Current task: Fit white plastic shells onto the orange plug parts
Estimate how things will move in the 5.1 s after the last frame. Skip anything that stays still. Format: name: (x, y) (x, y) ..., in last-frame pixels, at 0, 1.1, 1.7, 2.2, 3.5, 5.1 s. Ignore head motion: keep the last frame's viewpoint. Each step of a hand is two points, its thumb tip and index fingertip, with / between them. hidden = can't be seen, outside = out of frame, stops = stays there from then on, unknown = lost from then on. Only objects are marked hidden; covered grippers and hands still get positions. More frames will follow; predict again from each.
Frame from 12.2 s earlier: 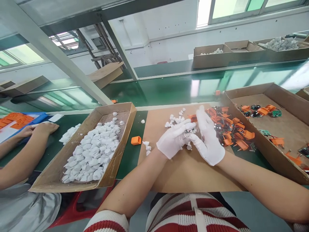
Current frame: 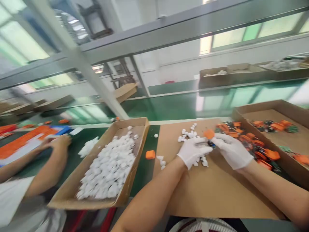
orange plug with wired circuit board: (209, 134) (200, 123) (204, 131) (210, 140) (208, 134) (213, 135)
white plastic shell: hidden (216, 137) (213, 138) (210, 141) (206, 144) (211, 145)
left hand: (218, 149)/(215, 143) (199, 134)/(199, 129) (202, 135)/(203, 131) (214, 142)/(214, 140) (207, 138)/(209, 144) (211, 139)/(212, 143)
right hand: (209, 137)/(208, 138) (220, 130)/(212, 132) (214, 140)/(210, 131) (212, 141)/(204, 133) (209, 149)/(204, 132) (212, 156)/(218, 125)

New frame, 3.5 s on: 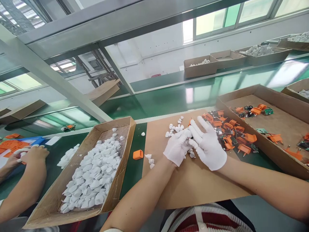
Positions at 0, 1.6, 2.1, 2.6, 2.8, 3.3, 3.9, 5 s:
orange plug with wired circuit board: (190, 127) (195, 128) (189, 126) (184, 125) (182, 124) (184, 124) (189, 136) hidden
white plastic shell: (189, 137) (194, 138) (190, 134) (187, 131) (186, 130) (191, 134) (190, 138) hidden
right hand: (192, 141)/(186, 125) (194, 149)/(198, 118) unknown

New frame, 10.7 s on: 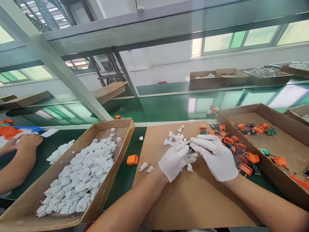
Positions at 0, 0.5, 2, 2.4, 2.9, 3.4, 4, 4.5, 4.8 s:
orange plug with wired circuit board: (192, 148) (188, 149) (198, 151) (191, 156) (195, 155) (196, 146) (192, 149) (192, 151) (192, 152)
white plastic shell: (191, 144) (187, 144) (187, 153) (191, 157) (189, 152) (190, 147) (189, 152) (189, 150) (193, 151)
left hand: (191, 146)/(194, 146) (186, 143)/(191, 145) (191, 146)/(192, 154) (192, 149)/(196, 155) (193, 149)/(195, 153) (186, 143)/(191, 149) (190, 147)/(193, 150) (194, 150)/(194, 154) (192, 151)/(198, 156)
right hand: (197, 146)/(192, 141) (195, 153)/(189, 138) (189, 153)/(185, 136) (191, 162)/(183, 141) (186, 165)/(187, 137) (190, 155)/(193, 132) (192, 154)/(185, 140) (186, 160)/(183, 142) (191, 157)/(186, 138)

